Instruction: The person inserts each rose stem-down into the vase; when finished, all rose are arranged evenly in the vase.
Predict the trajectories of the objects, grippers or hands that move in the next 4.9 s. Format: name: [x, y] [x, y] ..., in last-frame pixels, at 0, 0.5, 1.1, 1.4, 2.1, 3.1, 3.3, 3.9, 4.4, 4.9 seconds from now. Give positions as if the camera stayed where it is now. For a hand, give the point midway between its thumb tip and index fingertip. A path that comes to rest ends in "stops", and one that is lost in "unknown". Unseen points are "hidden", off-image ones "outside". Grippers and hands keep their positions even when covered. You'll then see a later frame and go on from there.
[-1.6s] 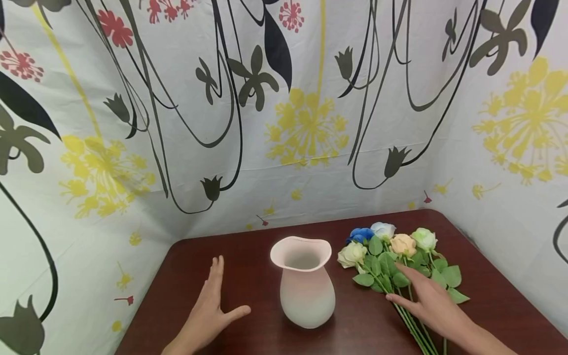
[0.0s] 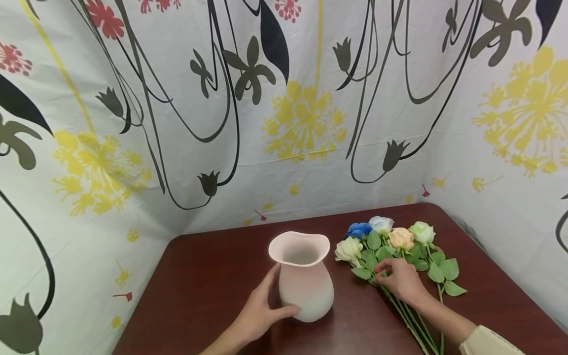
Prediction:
pale yellow rose: [362, 264] [365, 253] [373, 215] [395, 188] [432, 144] [363, 171] [351, 181] [313, 219] [281, 253] [268, 260]
right hand: [378, 277] [379, 265] [378, 224] [396, 199] [421, 157] [359, 191] [348, 203] [319, 225] [304, 256] [294, 263]

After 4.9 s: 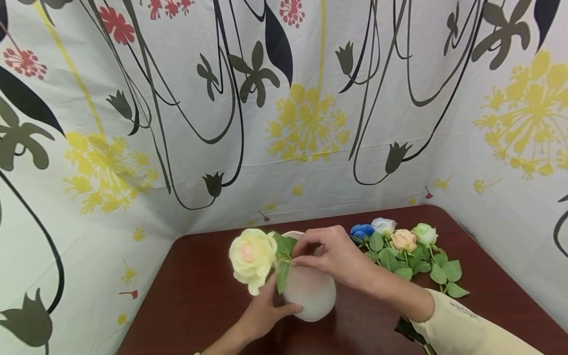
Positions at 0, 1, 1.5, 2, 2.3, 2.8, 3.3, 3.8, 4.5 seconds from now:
pale yellow rose: [271, 258] [271, 247] [281, 244] stops
right hand: [296, 260] [291, 249] [330, 222] [374, 218] [385, 236] [389, 260] [388, 267] [387, 269] [387, 254]

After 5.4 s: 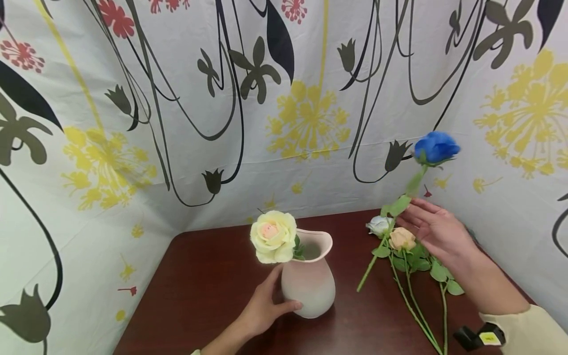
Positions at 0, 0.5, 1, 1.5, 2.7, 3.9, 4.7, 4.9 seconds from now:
deep blue rose: [411, 189] [466, 146] [439, 130] [370, 168] [298, 197] [272, 207] stops
right hand: [413, 203] [443, 166] [406, 163] [357, 198] [310, 233] [297, 238] [301, 244] [310, 233]

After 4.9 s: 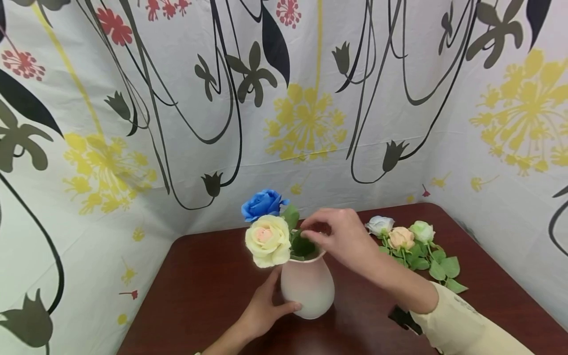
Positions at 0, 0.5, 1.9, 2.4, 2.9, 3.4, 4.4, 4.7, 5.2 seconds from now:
pale blue-white rose: [382, 233] [382, 233] [382, 233] [384, 242] [381, 242] [375, 243] [367, 237] [365, 228] [378, 205]
right hand: [307, 233] [353, 208] [397, 259] [391, 261] [391, 262] [389, 259] [380, 244] [377, 237] [388, 216]

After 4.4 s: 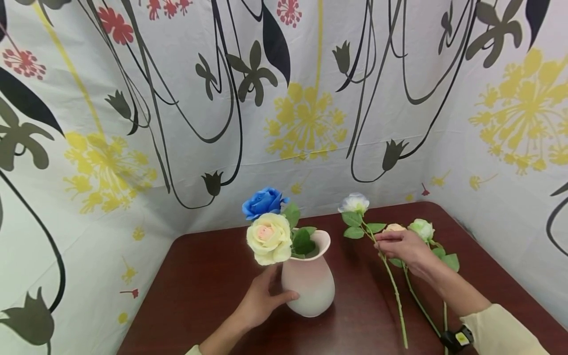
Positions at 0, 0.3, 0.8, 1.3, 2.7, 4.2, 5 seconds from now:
pale blue-white rose: [369, 233] [367, 223] [383, 199] [415, 174] [382, 160] [296, 231] [294, 234]
right hand: [380, 243] [377, 235] [388, 215] [412, 190] [373, 183] [305, 243] [307, 245]

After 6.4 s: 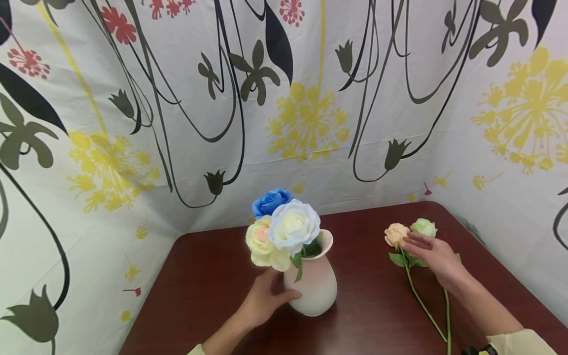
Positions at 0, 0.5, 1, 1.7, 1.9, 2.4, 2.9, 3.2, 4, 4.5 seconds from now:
peach rose: [399, 246] [399, 246] [402, 249] [397, 249] [395, 245] [391, 233] [392, 211] [399, 201] [400, 166] [355, 180]
right hand: [410, 236] [412, 255] [409, 265] [408, 262] [404, 258] [399, 243] [400, 221] [405, 210] [397, 180] [349, 203]

